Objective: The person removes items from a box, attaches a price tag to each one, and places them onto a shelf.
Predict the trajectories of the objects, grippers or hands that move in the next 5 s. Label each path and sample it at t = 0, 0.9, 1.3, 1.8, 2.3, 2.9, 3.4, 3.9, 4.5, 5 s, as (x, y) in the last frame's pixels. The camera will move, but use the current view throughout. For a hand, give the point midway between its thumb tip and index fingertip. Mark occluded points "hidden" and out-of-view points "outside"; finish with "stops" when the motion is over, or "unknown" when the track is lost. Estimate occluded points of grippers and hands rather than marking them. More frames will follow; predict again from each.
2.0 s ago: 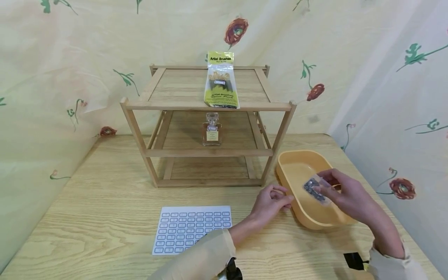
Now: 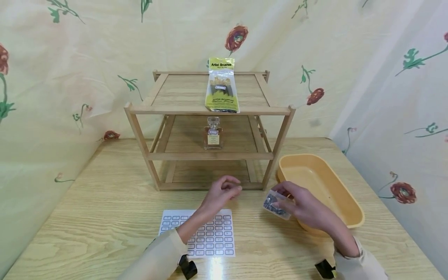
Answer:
small clear plastic box of screws: (278, 205) (265, 210) (262, 210) (259, 211) (258, 211) (257, 210) (255, 207) stops
left hand: (248, 186) (225, 185) (212, 184) (195, 184) (183, 187) (182, 191) stops
right hand: (280, 197) (267, 203) (264, 205) (261, 206) (259, 206) (258, 205) (257, 202) stops

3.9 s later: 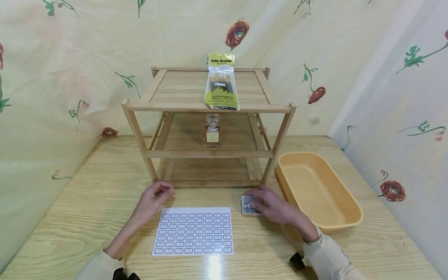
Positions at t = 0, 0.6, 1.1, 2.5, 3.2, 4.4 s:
left hand: (180, 190) (180, 190) (180, 190) (176, 201) (177, 209) (175, 212)
right hand: (255, 200) (254, 200) (254, 199) (242, 202) (230, 213) (229, 210)

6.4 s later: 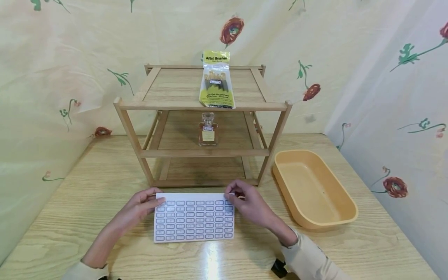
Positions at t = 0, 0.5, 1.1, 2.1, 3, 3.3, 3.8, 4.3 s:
white sheet of price labels: (195, 218) (201, 217) (205, 218) (206, 217) (210, 219) stops
left hand: (173, 200) (175, 198) (184, 196) (194, 200) (199, 203) stops
right hand: (233, 197) (240, 195) (245, 194) (216, 205) (207, 206) stops

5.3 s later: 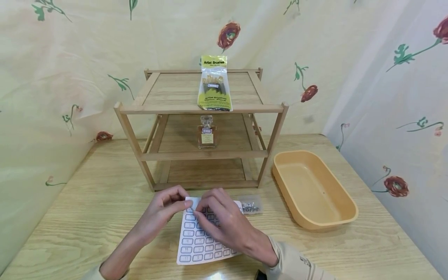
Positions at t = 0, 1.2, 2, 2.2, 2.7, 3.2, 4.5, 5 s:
white sheet of price labels: (212, 229) (213, 235) (214, 235) (213, 236) (209, 236) (204, 236) (189, 231) (188, 231)
small price label sticker: (192, 210) (190, 215) (189, 218) (188, 218) (191, 215) (198, 210) (206, 206) (209, 204)
left hand: (197, 204) (196, 206) (196, 208) (195, 209) (190, 211) (180, 212) (167, 211) (166, 212)
right hand: (204, 212) (202, 216) (201, 218) (201, 219) (204, 217) (210, 212) (218, 207) (221, 206)

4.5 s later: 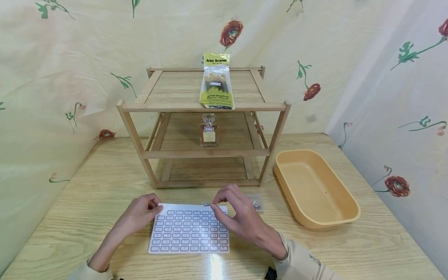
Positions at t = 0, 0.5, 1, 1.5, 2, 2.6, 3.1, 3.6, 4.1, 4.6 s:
small price label sticker: (207, 204) (211, 202) (212, 201) (213, 201) (212, 200) (212, 201) (215, 199) (224, 197) (232, 197) (239, 197)
left hand: (169, 209) (167, 210) (166, 210) (172, 203) (196, 196) (214, 200) (219, 199) (228, 196) (236, 196) (243, 197)
right hand: (220, 205) (223, 204) (224, 203) (225, 202) (226, 201) (225, 201) (229, 200) (237, 197) (246, 197) (253, 198)

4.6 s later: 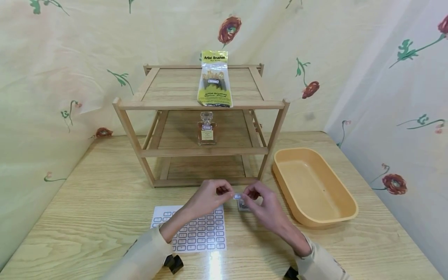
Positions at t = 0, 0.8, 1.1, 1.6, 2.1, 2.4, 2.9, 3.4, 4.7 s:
small price label sticker: (237, 196) (244, 199) (246, 200) stops
left hand: (241, 195) (248, 199) (249, 199) stops
right hand: (251, 197) (257, 199) stops

